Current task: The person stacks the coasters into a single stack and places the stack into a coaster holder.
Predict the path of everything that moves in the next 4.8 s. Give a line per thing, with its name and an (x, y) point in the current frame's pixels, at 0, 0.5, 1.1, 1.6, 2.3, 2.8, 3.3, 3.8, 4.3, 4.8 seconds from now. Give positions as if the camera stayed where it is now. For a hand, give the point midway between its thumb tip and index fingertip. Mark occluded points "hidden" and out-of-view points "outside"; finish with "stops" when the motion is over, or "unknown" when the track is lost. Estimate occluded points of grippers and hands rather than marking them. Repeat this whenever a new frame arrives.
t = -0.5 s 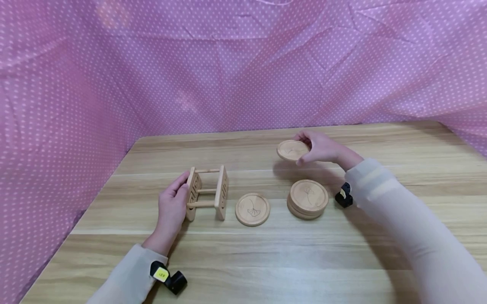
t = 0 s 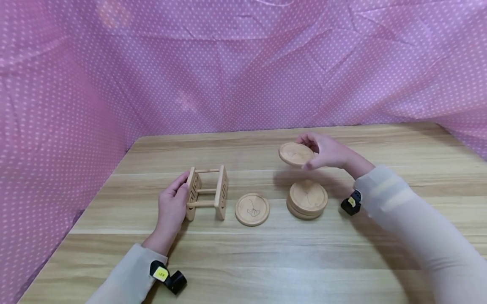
round wooden coaster: (296, 155) (300, 167) (308, 186) (310, 193) stops
right hand: (297, 156) (299, 168) (308, 186) (311, 192) (311, 193) (310, 194) (310, 193) (305, 178) (297, 162) (281, 166)

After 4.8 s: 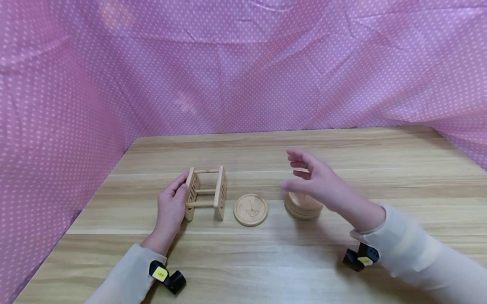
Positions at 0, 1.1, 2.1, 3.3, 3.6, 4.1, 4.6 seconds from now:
right hand: (280, 167) (247, 193) (246, 204) (246, 208) stops

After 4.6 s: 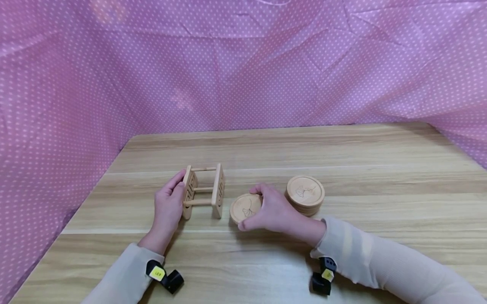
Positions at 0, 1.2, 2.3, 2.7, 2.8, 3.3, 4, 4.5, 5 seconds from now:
round wooden coaster: (248, 209) (272, 194) (303, 188) stops
right hand: (242, 209) (266, 193) (296, 185) (300, 184) (300, 184) (299, 184) (300, 185) (301, 180) (300, 181)

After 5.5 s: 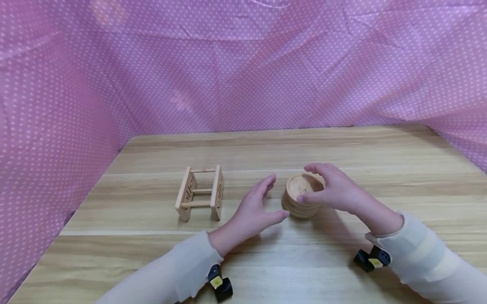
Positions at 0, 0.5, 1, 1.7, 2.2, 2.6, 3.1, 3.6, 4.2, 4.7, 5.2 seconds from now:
stack of wooden coasters: (303, 197) (303, 197) (302, 195) (302, 196) (301, 196) (301, 196) (300, 197) (298, 196) (291, 197) stops
left hand: (279, 193) (288, 196) (292, 198) (295, 199) (295, 200) (292, 201) (292, 200) (289, 199) (282, 197) stops
right hand: (297, 182) (296, 184) (297, 189) (296, 191) (296, 190) (297, 191) (298, 191) (297, 190) (292, 194) (294, 200) (291, 198)

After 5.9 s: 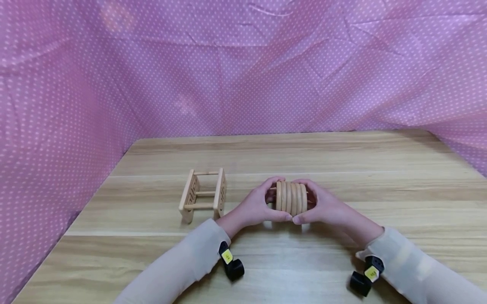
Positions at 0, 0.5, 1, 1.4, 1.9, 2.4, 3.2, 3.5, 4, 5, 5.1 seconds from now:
stack of wooden coasters: (291, 199) (290, 197) (289, 198) (285, 195) (275, 189) (256, 184) (212, 178) (201, 178) (197, 175) (197, 181) (198, 181)
left hand: (284, 196) (285, 196) (285, 197) (281, 197) (271, 191) (252, 186) (210, 178) (199, 177) (195, 175) (196, 181) (197, 181)
right hand: (287, 200) (285, 200) (285, 199) (281, 197) (272, 192) (253, 186) (211, 180) (200, 180) (196, 177) (196, 182) (197, 182)

